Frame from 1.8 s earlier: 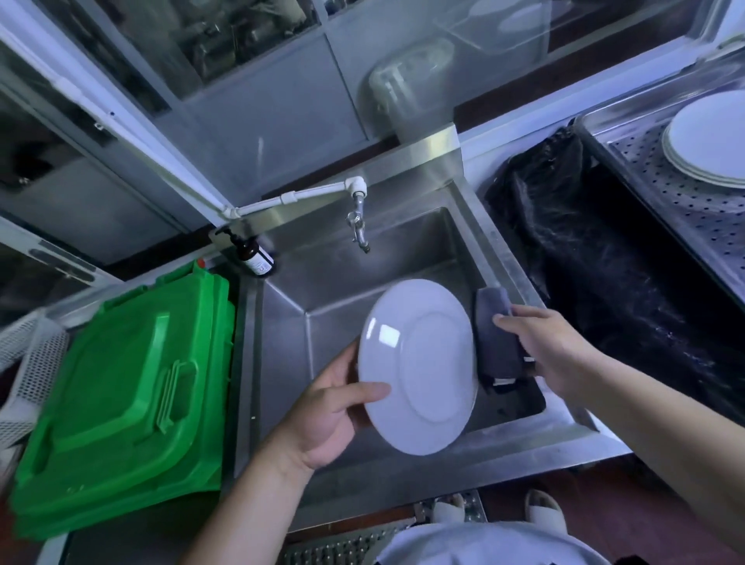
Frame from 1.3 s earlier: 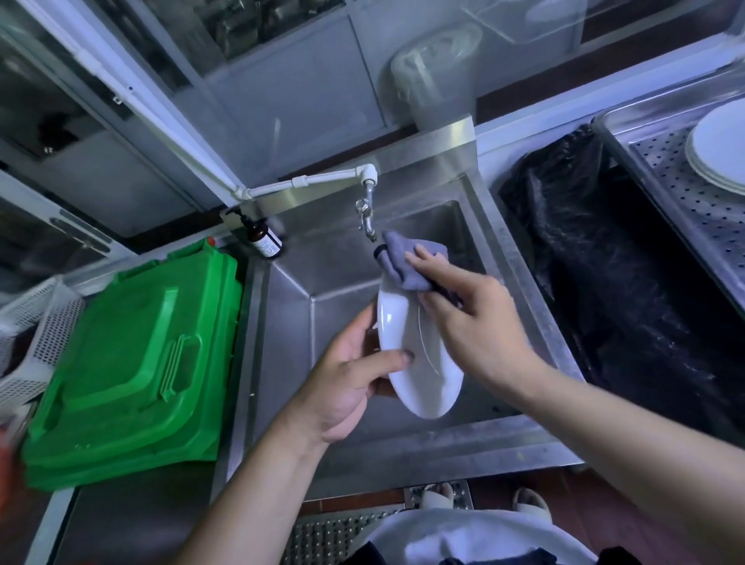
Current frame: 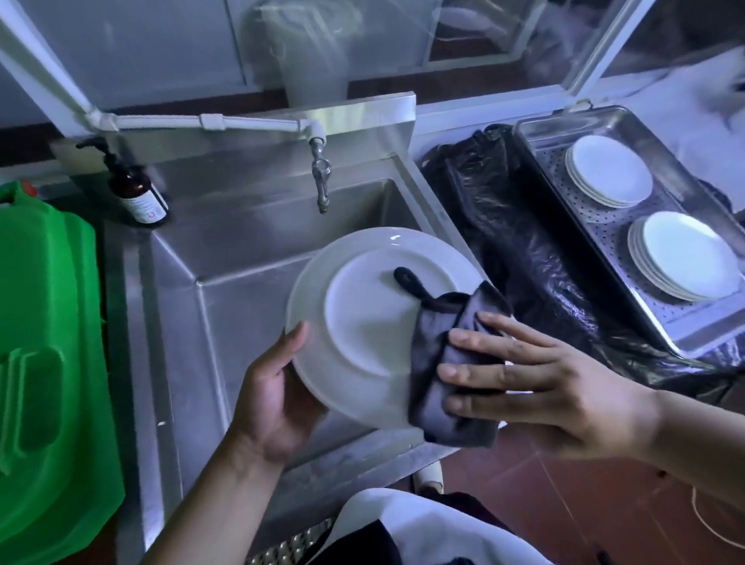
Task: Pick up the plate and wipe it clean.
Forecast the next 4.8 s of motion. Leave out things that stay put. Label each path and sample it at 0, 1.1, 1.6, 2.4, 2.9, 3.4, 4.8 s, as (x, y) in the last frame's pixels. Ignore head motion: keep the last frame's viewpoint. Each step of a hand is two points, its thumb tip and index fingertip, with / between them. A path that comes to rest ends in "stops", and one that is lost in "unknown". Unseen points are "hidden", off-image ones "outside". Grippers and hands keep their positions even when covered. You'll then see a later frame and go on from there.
white round plate: (390, 326) (398, 333) (407, 316) (425, 328) (476, 360) (412, 289) (363, 361)
dark gray-blue cloth: (456, 365) (417, 271) (508, 351) (555, 373) (456, 296) (513, 312) (446, 383)
left hand: (316, 324)/(344, 306) (345, 322)/(362, 279) (383, 335)/(384, 287) (389, 330)/(387, 283) (435, 366)/(435, 308) (373, 298)/(368, 252) (300, 360)/(298, 321)
right hand: (492, 387)/(450, 373) (450, 301)/(427, 270) (516, 319)/(500, 302) (547, 339)/(537, 320) (444, 317)/(414, 288) (494, 353)/(486, 316) (422, 363)/(420, 342)

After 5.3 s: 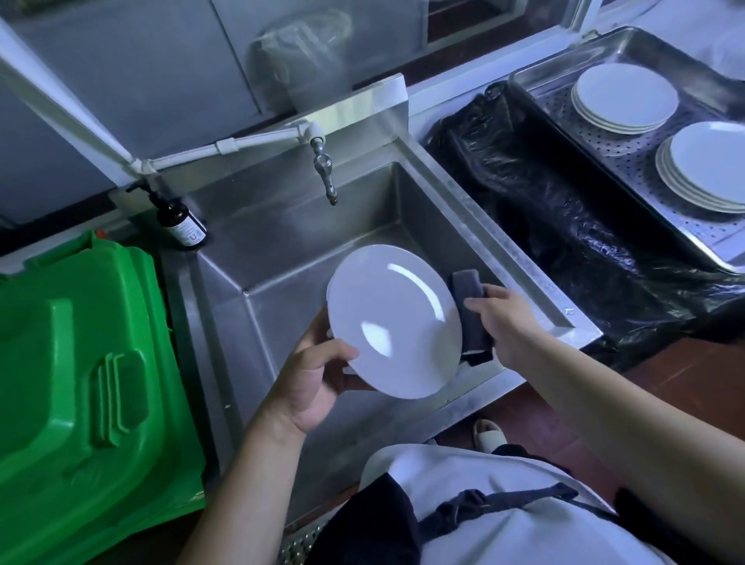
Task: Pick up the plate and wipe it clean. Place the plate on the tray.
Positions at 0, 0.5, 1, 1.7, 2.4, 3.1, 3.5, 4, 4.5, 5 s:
white round plate: (393, 322) (446, 304) (425, 252) (435, 316) (498, 301) (644, 240) (710, 115) (646, 82) (639, 86) (618, 92)
dark gray-blue cloth: (471, 315) (422, 237) (437, 321) (537, 334) (531, 352) stops
left hand: (358, 356)/(362, 295) (435, 331)/(434, 269) (413, 289)/(401, 249) (429, 337)/(413, 307) (456, 308)/(461, 284) (580, 206)/(591, 211) (678, 92)/(686, 87) (620, 73)/(622, 72) (618, 81)/(596, 79) (554, 201)/(524, 161)
right hand: (466, 309)/(461, 302) (438, 239)/(412, 224) (467, 322)/(438, 313) (561, 372)/(532, 339) (591, 288)/(573, 280) outside/(722, 241) outside (693, 58)/(689, 69) (684, 61)/(677, 68) (595, 171)/(573, 146)

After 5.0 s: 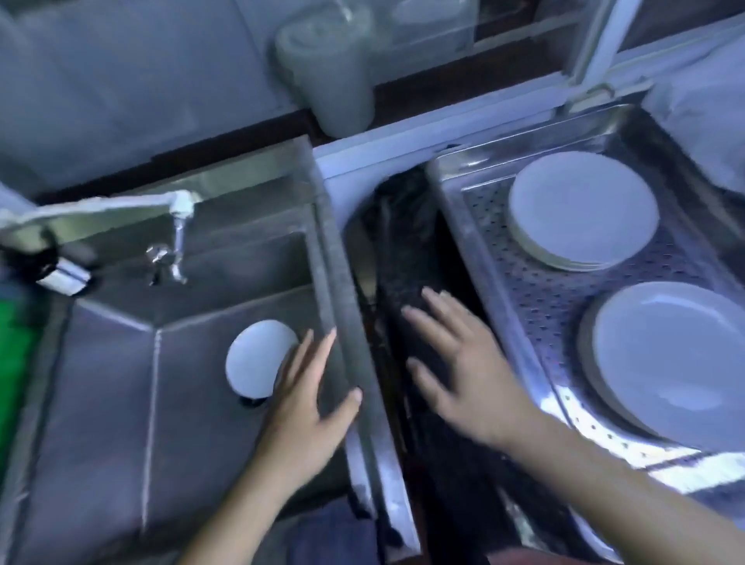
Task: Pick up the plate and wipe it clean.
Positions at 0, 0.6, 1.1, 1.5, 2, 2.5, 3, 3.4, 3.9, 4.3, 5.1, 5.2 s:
white round plate: (260, 359) (260, 359) (259, 357) (215, 345) (180, 388) (83, 391) (85, 421) (219, 427) (107, 374) (204, 424) (193, 480) (194, 492)
left hand: (357, 390)/(335, 324) (221, 401)/(222, 392) (232, 357)/(233, 350) (195, 350)/(202, 329) (170, 442)/(139, 375) (72, 471)/(20, 416) (72, 495)/(21, 438) (200, 466)/(181, 435) (141, 430)/(88, 408) (199, 468)/(195, 423) (123, 547)/(149, 484) (134, 543)/(153, 495)
right hand: (414, 366)/(409, 314) (271, 383)/(284, 368) (278, 340)/(286, 350) (276, 341)/(267, 352) (274, 373)/(263, 381) (148, 400)/(194, 337) (124, 428)/(203, 334) (223, 414)/(285, 364) (111, 444)/(190, 336) (196, 456)/(249, 372) (281, 463)/(269, 456) (295, 486)/(296, 463)

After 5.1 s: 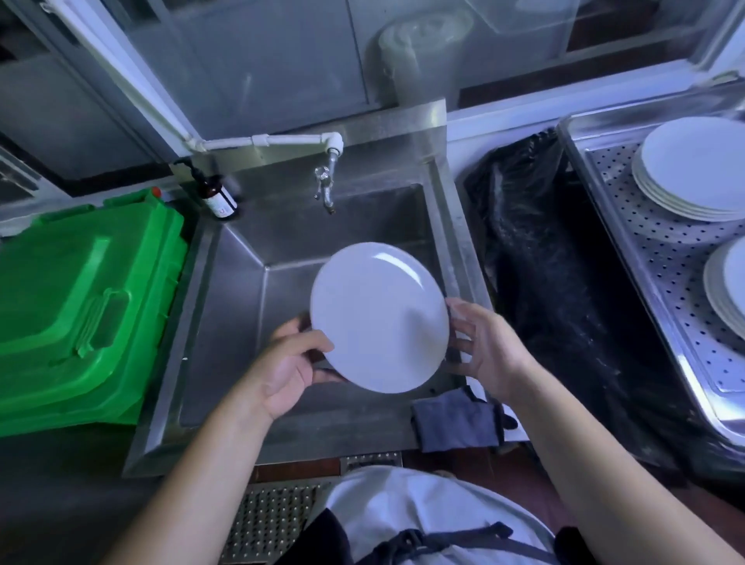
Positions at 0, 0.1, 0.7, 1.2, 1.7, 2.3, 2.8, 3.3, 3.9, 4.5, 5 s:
white round plate: (380, 317) (375, 330) (314, 369) (280, 303) (291, 285) (278, 257) (316, 198) (307, 223) (226, 215) (264, 217) (204, 207)
dark gray-blue cloth: (458, 421) (458, 421) (446, 414) (417, 327) (399, 322) (412, 266) (270, 96) (235, 214) (282, 313) (260, 78) (216, 261)
left hand: (334, 348)/(341, 319) (334, 354)/(340, 330) (275, 404)/(282, 376) (231, 342)/(252, 301) (201, 296)/(245, 253) (223, 276)/(248, 212) (258, 242)/(282, 153) (187, 197)/(256, 201) (159, 283)/(155, 211) (168, 268)/(180, 198) (108, 293)/(104, 203)
right hand: (447, 317)/(433, 315) (450, 344)/(443, 334) (445, 438)/(435, 415) (407, 303)/(403, 312) (368, 302)/(370, 296) (408, 254)/(398, 255) (294, 171)/(246, 87) (234, 269)/(197, 207) (306, 343)/(268, 324) (296, 121)/(247, 24) (221, 315)/(138, 259)

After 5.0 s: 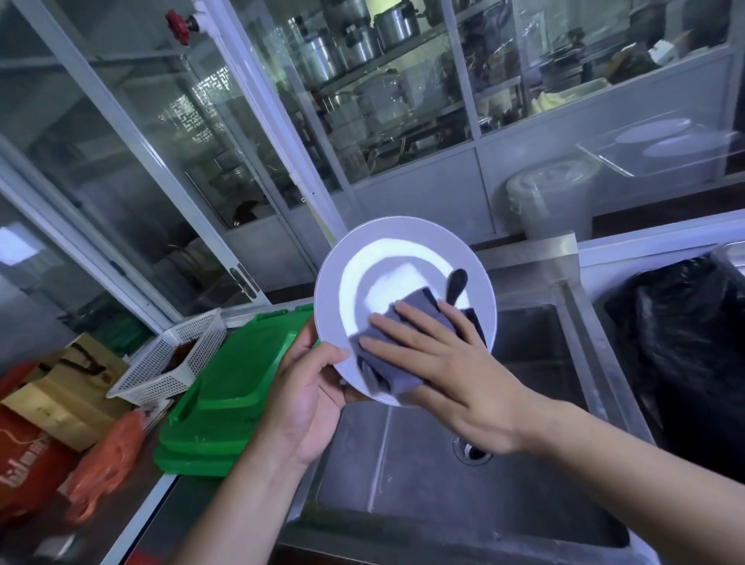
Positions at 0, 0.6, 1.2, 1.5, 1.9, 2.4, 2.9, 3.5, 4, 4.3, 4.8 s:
white round plate: (405, 311) (388, 358) (415, 393) (374, 348) (401, 314) (459, 409) (474, 435) (446, 400) (406, 393) (433, 418) (400, 389)
dark gray-blue cloth: (410, 344) (534, 348) (367, 318) (430, 315) (417, 418) (498, 406) (475, 460) (525, 443) (538, 427) (497, 388) (377, 380)
left hand: (349, 356)/(355, 306) (338, 393)/(344, 347) (343, 423)/(356, 367) (325, 403)/(324, 347) (349, 378)/(350, 326) (416, 430)/(423, 401) (435, 447)/(443, 438) (379, 403)/(419, 386) (384, 419)/(407, 385) (412, 456)/(443, 422) (388, 424)/(412, 389)
right hand: (409, 379)/(372, 337) (510, 314)/(487, 298) (373, 340)/(338, 301) (425, 348)/(398, 294) (423, 447)/(376, 400) (499, 427)/(476, 399) (505, 505)/(473, 452) (497, 396)/(494, 397) (520, 398)/(531, 409) (494, 374)/(476, 367) (378, 406)/(376, 370)

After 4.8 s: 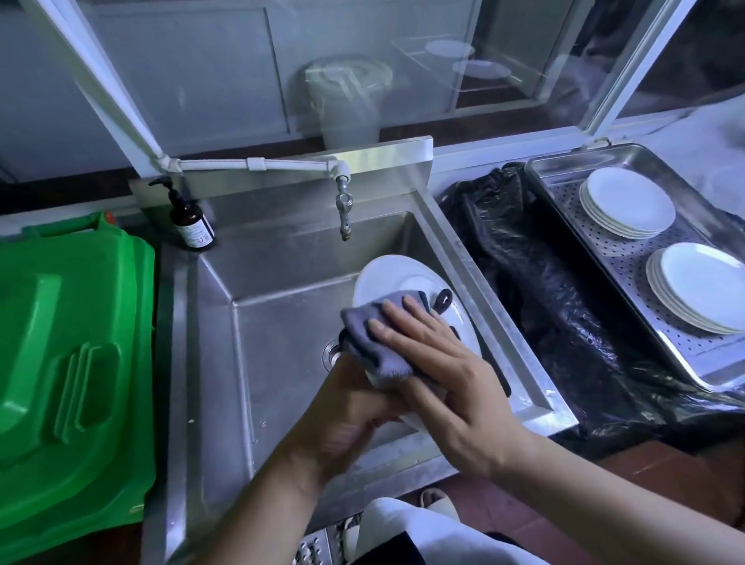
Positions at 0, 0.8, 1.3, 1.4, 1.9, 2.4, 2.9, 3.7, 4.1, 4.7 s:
white round plate: (417, 338) (401, 299) (455, 242) (447, 209) (458, 168) (526, 188) (499, 187) (464, 242) (440, 294) (453, 363)
dark gray-blue cloth: (384, 335) (524, 346) (459, 153) (482, 156) (539, 276) (566, 137) (631, 232) (522, 278) (488, 326) (515, 383)
left hand: (423, 389)/(430, 333) (356, 338)/(373, 289) (386, 257)/(398, 200) (395, 254)/(389, 181) (444, 225)/(434, 163) (525, 260)/(526, 193) (476, 253)/(449, 173) (494, 264)/(480, 226) (462, 302)/(466, 288) (485, 329)/(451, 297)
right hand: (400, 371)/(377, 321) (532, 331)/(510, 309) (487, 184)/(453, 145) (503, 196)/(473, 154) (542, 246)/(523, 218) (537, 189)/(553, 111) (654, 214)/(616, 190) (529, 303)/(507, 255) (495, 357)/(494, 308) (504, 364)/(509, 370)

